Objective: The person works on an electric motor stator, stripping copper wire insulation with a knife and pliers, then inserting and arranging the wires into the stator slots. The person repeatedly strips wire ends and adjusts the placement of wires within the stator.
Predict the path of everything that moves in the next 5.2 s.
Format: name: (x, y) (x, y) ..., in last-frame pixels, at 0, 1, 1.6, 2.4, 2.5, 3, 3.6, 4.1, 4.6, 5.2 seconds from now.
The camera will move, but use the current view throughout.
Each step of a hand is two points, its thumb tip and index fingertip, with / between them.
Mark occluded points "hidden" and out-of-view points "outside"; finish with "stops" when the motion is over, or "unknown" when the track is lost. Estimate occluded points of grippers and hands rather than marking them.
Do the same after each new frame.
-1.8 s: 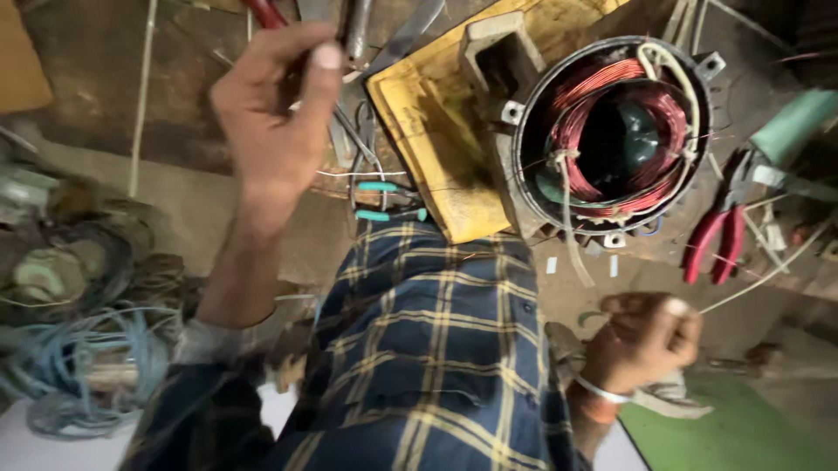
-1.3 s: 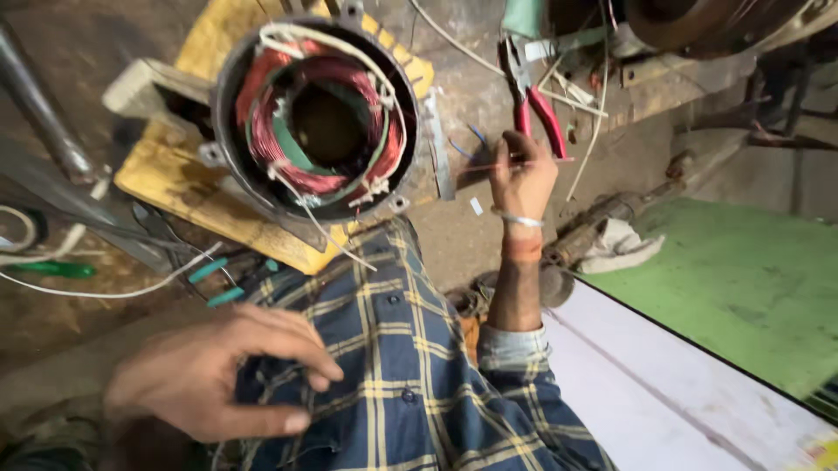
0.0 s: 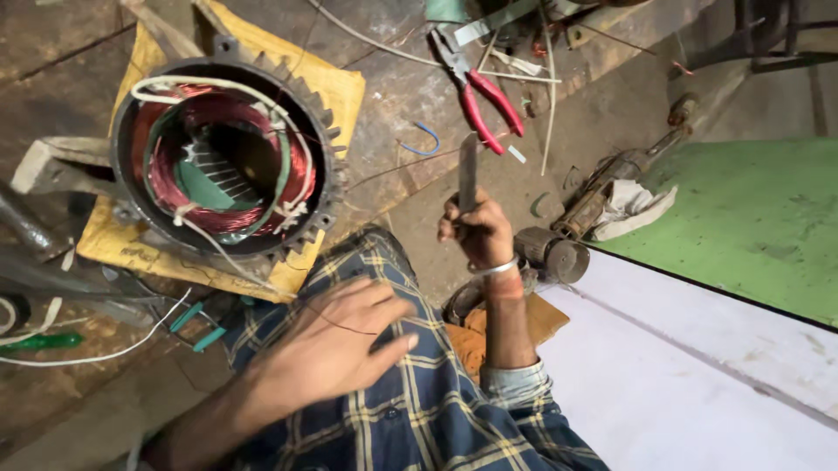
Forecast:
flat steel cutting blade: (467, 181) hidden hidden (429, 145) (420, 152) (419, 157) (409, 154) (406, 153) (436, 142) (412, 130)
red-handled pliers: (474, 86) (474, 86) (455, 87) (476, 66) stops
long white insulating sleeve: (406, 55) (406, 55) outside (401, 56) (401, 60) (408, 68) (412, 73) (325, 34) stops
short white sleeve piece: hidden hidden hidden hidden hidden hidden hidden hidden (402, 204) (476, 160)
left hand: (403, 344)/(398, 317) (479, 207)/(457, 182) (397, 117)/(384, 108) (393, 152)/(382, 149) (392, 154)/(380, 150) (397, 142)/(382, 142) (395, 139)/(383, 151) (407, 150)/(397, 158) (405, 212)/(397, 195) (421, 240)/(415, 216)
right hand: (468, 215)/(458, 199) (503, 120)/(501, 116) (422, 78)/(420, 99) (446, 161)/(441, 140) (438, 166)/(432, 141) (426, 169)/(413, 141) (428, 175)/(407, 143) (427, 178)/(399, 136) (431, 141)/(430, 118) (481, 154)/(462, 157)

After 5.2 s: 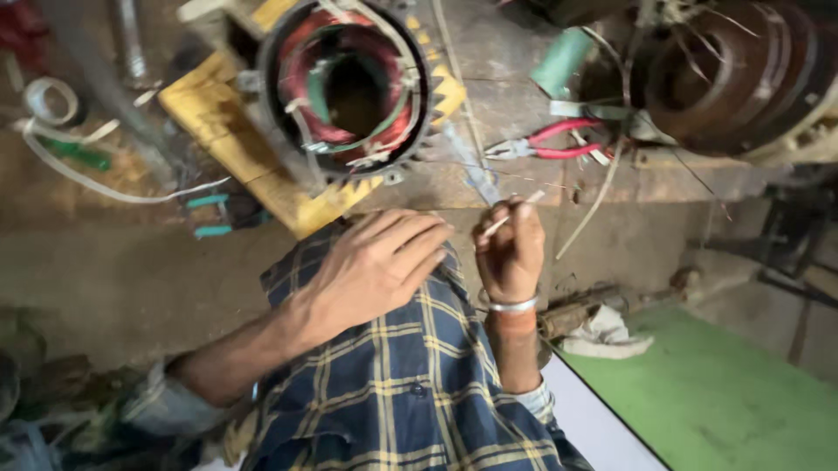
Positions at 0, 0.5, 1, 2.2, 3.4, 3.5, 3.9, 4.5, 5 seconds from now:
short white sleeve piece: (513, 213) (486, 150) (458, 64) (736, 216) (613, 220) (568, 210) (544, 125) (509, 141) (446, 90)
long copper lead wire: (524, 179) hidden hidden (705, 200) (557, 180) (521, 162) (612, 133) (559, 187) (512, 144)
left hand: (439, 249)/(446, 226) (436, 145)/(435, 134) (455, 152)/(445, 158) (632, 226)/(662, 199) (507, 168)/(516, 137) (471, 165)/(471, 135) (481, 185)/(470, 163) (628, 256)/(621, 244) (627, 242)/(631, 226)
right hand: (520, 210)/(503, 205) (469, 157)/(464, 155) (444, 102)/(449, 100) (716, 244)/(729, 208) (546, 204)/(570, 196) (514, 196)/(535, 184) (495, 127)/(510, 115) (475, 132)/(493, 121) (421, 95)/(431, 80)

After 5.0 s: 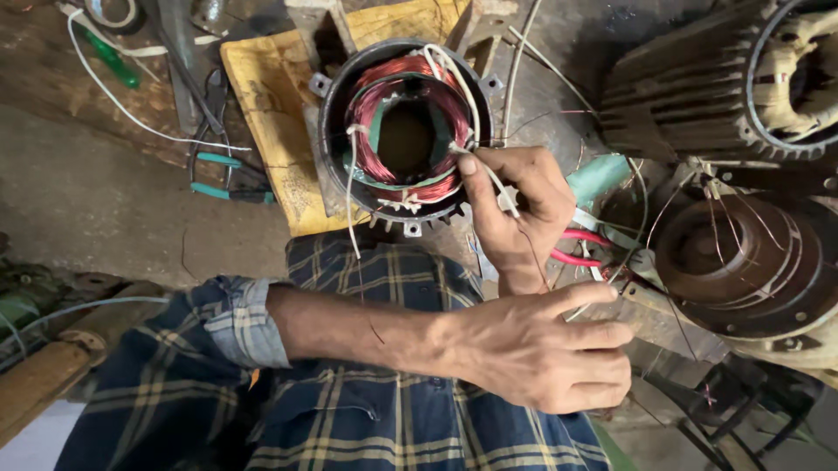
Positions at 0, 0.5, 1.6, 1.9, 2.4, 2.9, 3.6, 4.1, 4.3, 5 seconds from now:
flat steel cutting blade: (484, 256) (484, 256) (484, 256) (490, 236) (488, 301) (478, 247) (481, 269) (479, 252) (474, 253) (475, 242)
long curved white insulating sleeve: (643, 222) (643, 222) (607, 267) (592, 252) (587, 246) (591, 247) (602, 246) (600, 245) (601, 245) (606, 258)
long copper lead wire: (540, 268) (574, 340) (566, 324) stops
left hand: (598, 386)/(609, 374) (329, 285)/(329, 282) (479, 268)/(481, 259) (463, 246)/(462, 236) (466, 236)/(461, 229) (467, 234)/(462, 228) (476, 231)/(463, 226) (473, 231)/(464, 226) (472, 230)/(464, 224) (465, 255)/(463, 248)
right hand: (467, 165)/(482, 158) (517, 268)/(524, 265) (505, 272)/(505, 258) (470, 265)/(484, 255) (478, 319)/(486, 316) (459, 275)/(477, 248) (472, 292)/(482, 265) (466, 276)/(481, 251) (465, 278)/(478, 253) (462, 261)/(479, 233)

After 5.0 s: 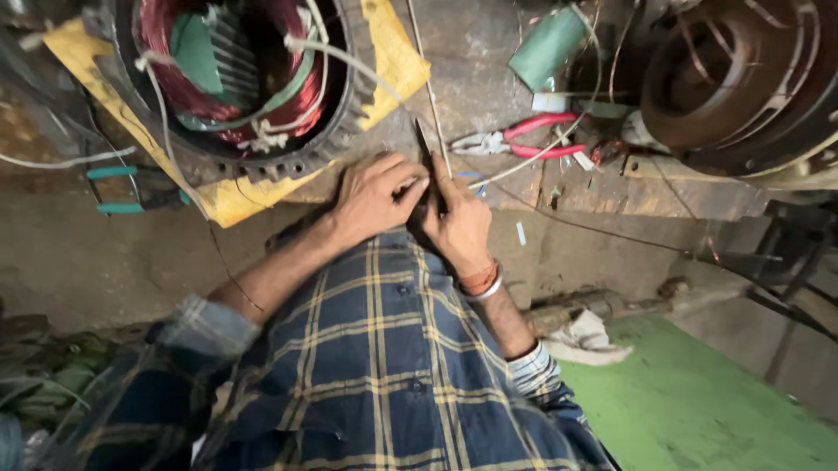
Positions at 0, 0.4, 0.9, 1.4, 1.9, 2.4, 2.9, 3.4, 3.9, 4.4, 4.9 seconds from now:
flat steel cutting blade: (429, 162) (441, 144) (405, 141) stops
long curved white insulating sleeve: (576, 123) (593, 85) stops
short white sleeve piece: hidden (373, 189) (393, 209) (423, 176) (462, 141) (458, 135) (470, 143) (431, 165) (348, 195) (307, 155) (203, 178)
copper lead wire: hidden hidden hidden (314, 196) (346, 172) (348, 173) (347, 175) (340, 172) (258, 147) (254, 143) (222, 171)
left hand: (427, 180)/(422, 174) (360, 197)/(368, 183) (361, 244)/(358, 223) (319, 204)/(316, 176) (350, 194)/(339, 157) (349, 192)/(344, 159) (350, 191)/(345, 156) (357, 194)/(350, 155) (273, 179)/(278, 150) (269, 169)/(274, 146) (274, 205)/(263, 182)
right hand: (431, 190)/(437, 152) (443, 163)/(458, 143) (412, 209)/(405, 198) (442, 186)/(449, 162) (484, 160)/(488, 140) (470, 160)/(474, 141) (492, 160)/(491, 136) (441, 177)/(454, 155) (368, 195)/(384, 180) (333, 171)/(353, 157) (312, 236)/(339, 178)

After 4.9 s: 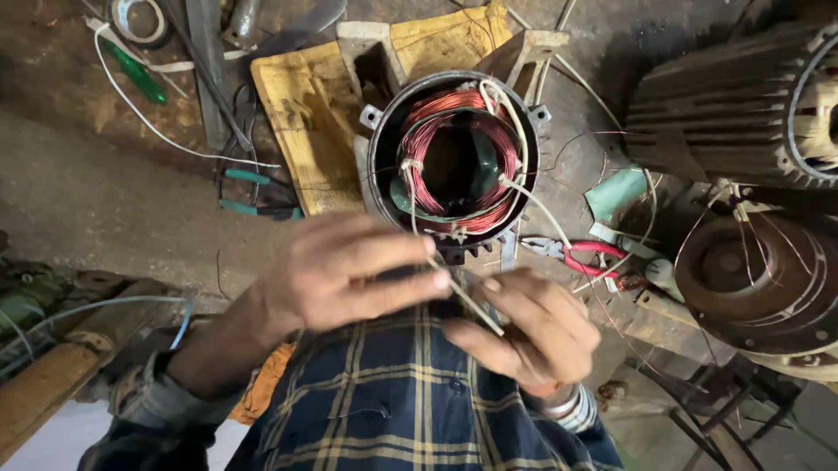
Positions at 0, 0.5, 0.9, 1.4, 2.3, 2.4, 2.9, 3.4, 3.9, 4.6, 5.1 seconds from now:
short white sleeve piece: (469, 301) (462, 294) (460, 296) (457, 288) (424, 238) (424, 238) (383, 225) stops
copper lead wire: (452, 281) (503, 329) (489, 346) (490, 328) (455, 313) (453, 312) (421, 301) hidden hidden hidden (395, 330)
left hand: (429, 286)/(448, 281) (433, 298)/(455, 292) (433, 305)/(454, 299) (446, 299)/(469, 303) (413, 238)/(431, 227) (410, 240)/(429, 229) (419, 372)/(433, 363) (294, 255)/(269, 231) (254, 220)/(248, 212) (107, 203)/(114, 153) (258, 292)/(273, 259)
right hand: (452, 320)/(488, 286) (516, 325)/(520, 315) (493, 352)/(497, 336) (493, 326)/(504, 319) (469, 338)/(484, 335) (467, 340)/(482, 335) (451, 345)/(463, 335) (389, 305)/(392, 295) (245, 79)/(265, 30) outside (340, 415)/(334, 403)

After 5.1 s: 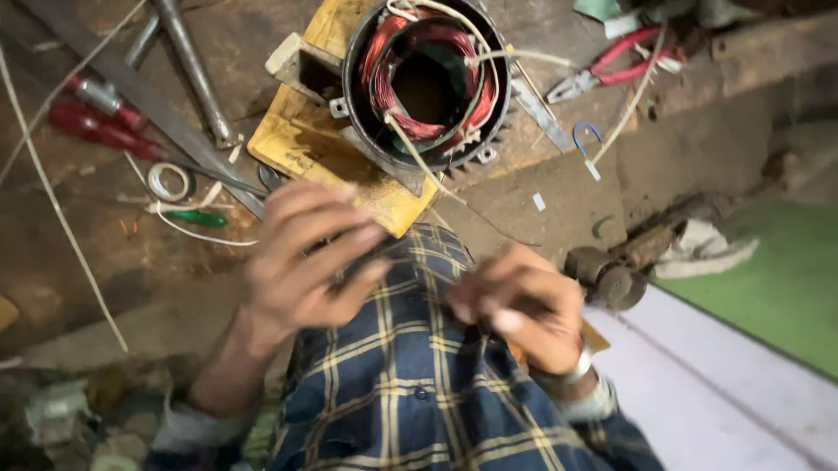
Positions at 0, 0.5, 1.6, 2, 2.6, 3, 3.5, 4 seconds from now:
dark steel scraping knife: hidden (496, 149) (497, 189) (497, 203) (654, 265) (537, 194) (515, 197) (493, 200)
copper lead wire: (491, 225) (490, 171) (532, 174) (532, 159) (520, 180) (526, 181) (517, 193) (522, 204)
left hand: (378, 269)/(369, 239) (456, 178)/(464, 161) (484, 181)/(486, 166) (480, 177)/(475, 158) (486, 189)/(477, 170) (483, 188)/(478, 167) (487, 184)/(482, 170) (480, 185)/(476, 176)
right hand: (498, 308)/(488, 306) (505, 178)/(499, 131) (661, 249)/(635, 235) (519, 182)/(486, 167) (713, 281)/(690, 262) (522, 207)/(540, 160) (574, 240)/(610, 232) (502, 201)/(490, 202)

